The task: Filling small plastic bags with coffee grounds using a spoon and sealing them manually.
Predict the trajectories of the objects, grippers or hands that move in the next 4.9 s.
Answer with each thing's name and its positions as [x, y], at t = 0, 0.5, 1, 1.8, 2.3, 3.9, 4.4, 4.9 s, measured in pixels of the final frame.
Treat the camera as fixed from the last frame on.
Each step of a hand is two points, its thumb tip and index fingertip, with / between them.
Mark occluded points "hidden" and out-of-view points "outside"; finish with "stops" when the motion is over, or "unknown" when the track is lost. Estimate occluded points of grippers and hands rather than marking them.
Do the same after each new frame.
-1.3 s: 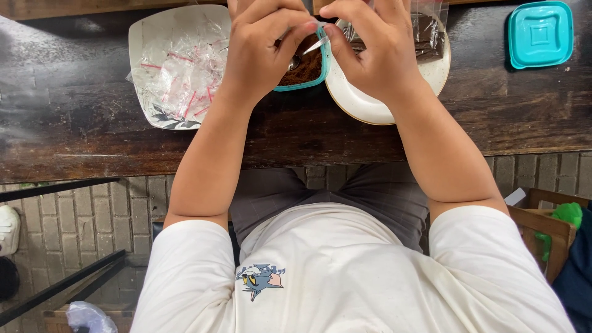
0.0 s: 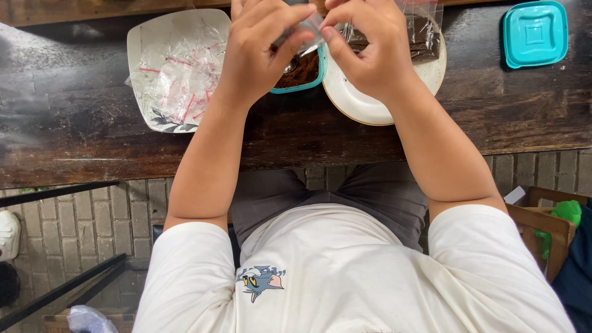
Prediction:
left hand: [312, 34]/[312, 13] [295, 19]/[309, 5] [332, 42]/outside [325, 33]/[314, 6] [326, 31]/[317, 5] unknown
right hand: [328, 27]/[327, 30] [317, 29]/[320, 31] [324, 24]/[323, 29] [317, 34]/[311, 34] [314, 38]/[306, 34] [323, 38]/[331, 40] [309, 52]/[299, 48] [323, 32]/[314, 35]

